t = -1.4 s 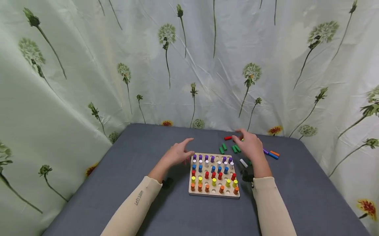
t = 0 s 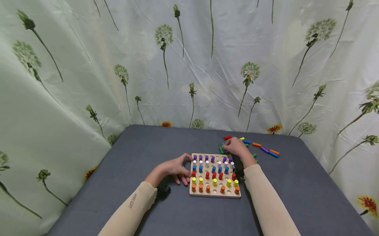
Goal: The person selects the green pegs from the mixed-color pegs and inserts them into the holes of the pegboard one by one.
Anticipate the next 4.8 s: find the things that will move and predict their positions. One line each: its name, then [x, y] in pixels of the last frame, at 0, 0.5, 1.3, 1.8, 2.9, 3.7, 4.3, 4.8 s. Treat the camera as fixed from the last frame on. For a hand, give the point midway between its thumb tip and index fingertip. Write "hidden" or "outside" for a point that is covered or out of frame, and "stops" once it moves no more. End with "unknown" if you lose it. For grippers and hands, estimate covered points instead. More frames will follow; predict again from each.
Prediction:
green peg: [221, 150] [221, 151] [219, 142] [209, 140] [196, 151] stops
right hand: [223, 149] [221, 150] [219, 143] [208, 138] [194, 150] [194, 152] [194, 154] [196, 147]

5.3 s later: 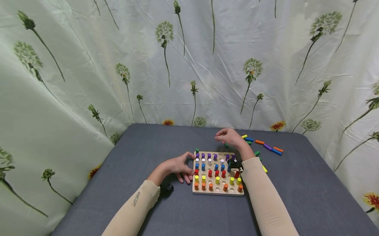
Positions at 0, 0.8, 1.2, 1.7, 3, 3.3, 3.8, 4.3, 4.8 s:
green peg: [226, 144] [226, 144] [226, 144] [226, 144] [224, 141] [222, 138] [216, 135] [206, 138] [203, 144]
right hand: [214, 138] [225, 141] [226, 143] [225, 145] [223, 143] [221, 139] [215, 135] [204, 137] [202, 145]

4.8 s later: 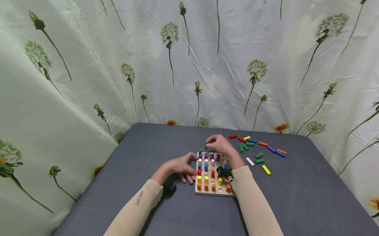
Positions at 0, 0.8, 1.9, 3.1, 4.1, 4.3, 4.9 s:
right hand: [205, 145] [204, 152] [210, 144] [241, 142] [241, 147] [241, 147] [240, 138]

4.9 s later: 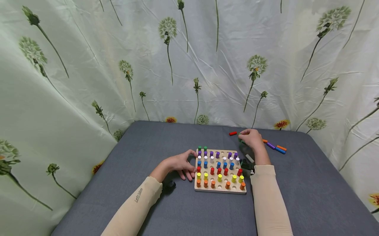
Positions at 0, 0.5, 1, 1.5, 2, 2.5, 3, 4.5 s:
green peg: [240, 139] [225, 131] [216, 136] [212, 141] [211, 146] stops
right hand: [239, 136] [224, 129] [215, 135] [210, 142] [210, 145] [210, 147] [210, 148] [217, 140]

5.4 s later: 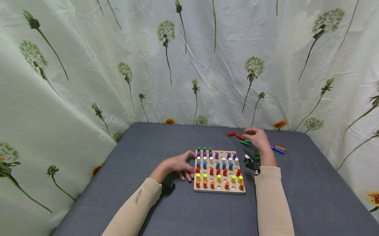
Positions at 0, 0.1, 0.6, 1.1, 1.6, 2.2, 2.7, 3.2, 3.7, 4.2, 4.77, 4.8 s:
green peg: [245, 143] [245, 143] [245, 143] [244, 143] [242, 143] [240, 144] [237, 140] [233, 139] [227, 140] [221, 143] [219, 146] [219, 146]
right hand: [244, 133] [244, 134] [244, 139] [243, 141] [242, 144] [239, 144] [235, 141] [231, 138] [226, 139] [219, 143] [217, 145] [217, 146]

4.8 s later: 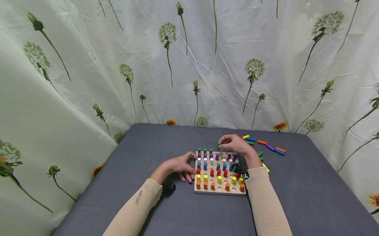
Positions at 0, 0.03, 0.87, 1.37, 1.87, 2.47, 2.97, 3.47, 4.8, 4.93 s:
right hand: [218, 147] [218, 147] [216, 149] [217, 151] [216, 152] [217, 150] [229, 137] [246, 128] [248, 140] [247, 141]

